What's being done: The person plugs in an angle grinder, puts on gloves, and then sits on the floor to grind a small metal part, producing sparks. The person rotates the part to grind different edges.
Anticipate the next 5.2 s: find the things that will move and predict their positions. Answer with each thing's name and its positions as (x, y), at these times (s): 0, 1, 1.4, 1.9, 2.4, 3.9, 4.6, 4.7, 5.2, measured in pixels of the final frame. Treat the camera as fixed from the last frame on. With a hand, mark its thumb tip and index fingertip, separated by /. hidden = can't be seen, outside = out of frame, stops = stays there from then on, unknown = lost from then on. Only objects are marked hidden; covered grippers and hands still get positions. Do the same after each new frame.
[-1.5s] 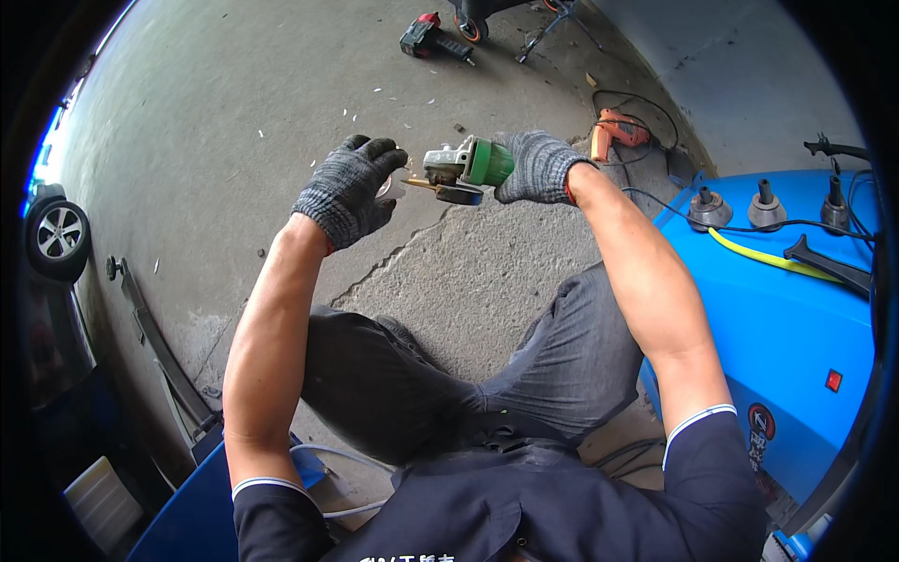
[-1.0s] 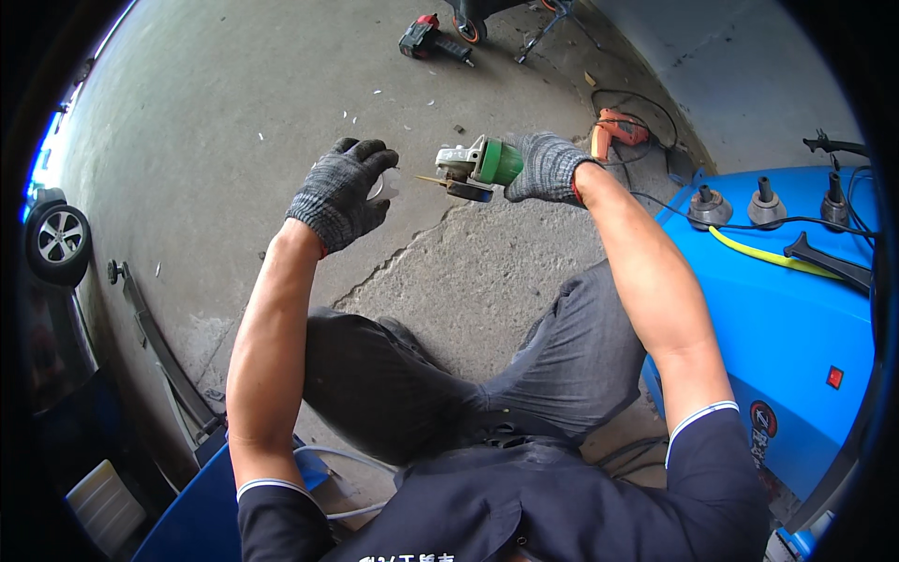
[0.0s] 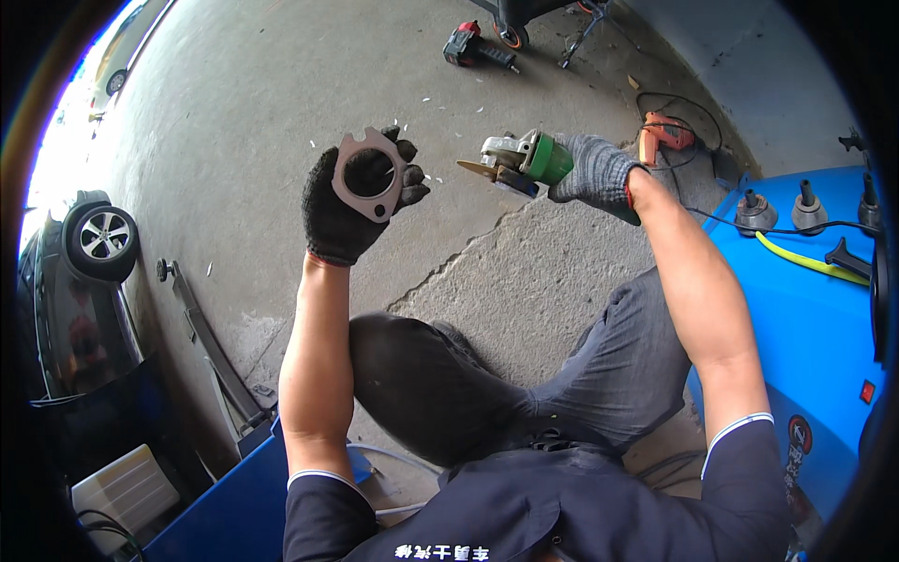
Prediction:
green angle grinder: (545, 160) (516, 177) (524, 173) (525, 175) (526, 176) (525, 176) (519, 173) (518, 172) (535, 155)
small metal flange: (368, 174) (398, 156) (401, 168) (407, 177) (411, 179) (386, 170) (410, 170) (411, 170) (384, 172)
left hand: (377, 165)/(394, 141) (394, 152)/(404, 139) (435, 189)/(413, 141) (441, 192)/(424, 149) (442, 189)/(426, 151) (375, 137)/(399, 130) (404, 148)/(414, 137) (405, 149)/(414, 138) (371, 137)/(411, 141)
right hand: (554, 194)/(553, 162) (505, 207)/(498, 195) (515, 208)/(508, 194) (515, 212)/(508, 194) (520, 215)/(514, 196) (515, 202)/(508, 193) (505, 198)/(501, 193) (503, 198)/(500, 193) (520, 176)/(512, 171)

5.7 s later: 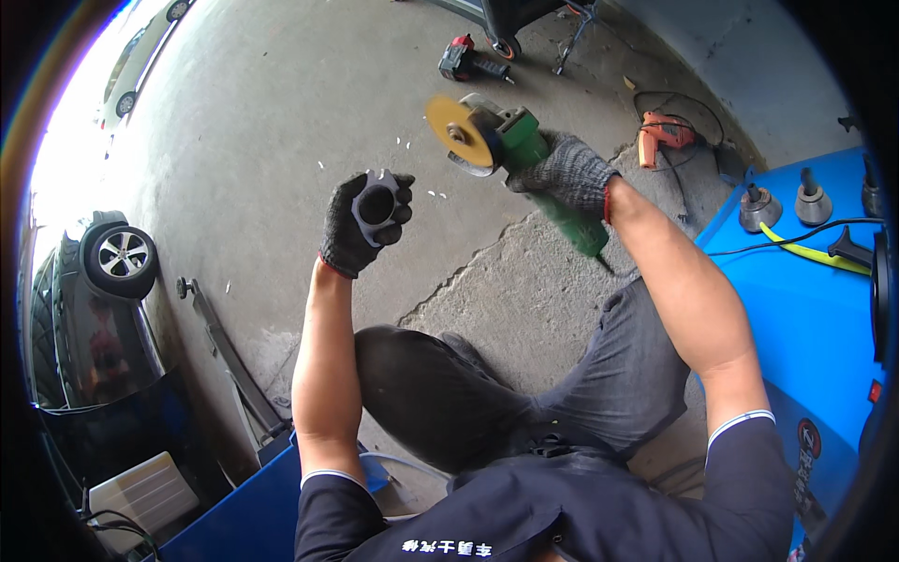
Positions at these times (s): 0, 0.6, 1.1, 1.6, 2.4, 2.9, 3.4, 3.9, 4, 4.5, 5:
green angle grinder: (525, 152) (512, 187) (505, 201) (500, 206) (502, 204) (503, 201) (505, 201) (515, 198) (513, 199) (506, 206) (504, 209)
small metal flange: (377, 207) (409, 257) (414, 258) stops
left hand: (361, 174)/(407, 180) (423, 237)/(434, 259) (429, 240)/(440, 262) (432, 232)/(443, 259) (434, 246)/(444, 262) (434, 229)/(444, 269) (435, 229)/(444, 271) (428, 233)/(439, 271) (427, 231)/(438, 270) (432, 234)/(442, 271) (436, 250)/(442, 269)
right hand: (512, 181)/(517, 161) (537, 200)/(522, 166) (533, 213)/(513, 179) (529, 217)/(511, 183) (529, 219)/(510, 181) (532, 221)/(511, 179) (533, 220)/(515, 182) (541, 219)/(527, 184) (542, 219)/(527, 185) (534, 223)/(515, 187) (534, 220)/(518, 191)

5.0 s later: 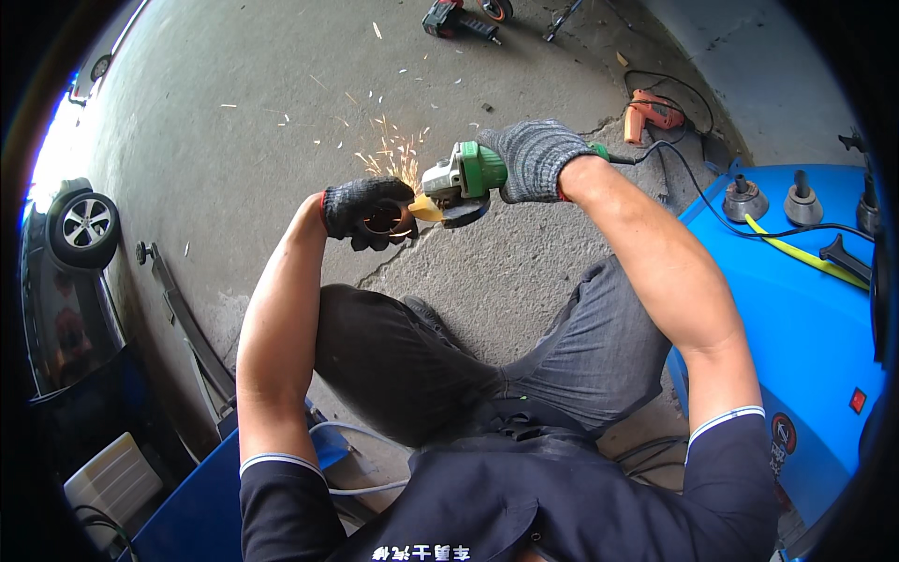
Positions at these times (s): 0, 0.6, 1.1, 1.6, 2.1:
green angle grinder: (482, 169) (486, 161) (513, 123) (515, 115) (516, 112)
small metal flange: (384, 218) (383, 218) (358, 170) (337, 149) (345, 149)
left hand: (405, 208)/(410, 228) (402, 211)/(408, 226) (344, 128)/(395, 157) (315, 113)/(370, 114) (331, 118)/(377, 115)
right hand: (514, 183)/(499, 150) (518, 176)/(502, 145) (526, 153)/(531, 118) (520, 146)/(528, 117) (518, 147)/(526, 121)

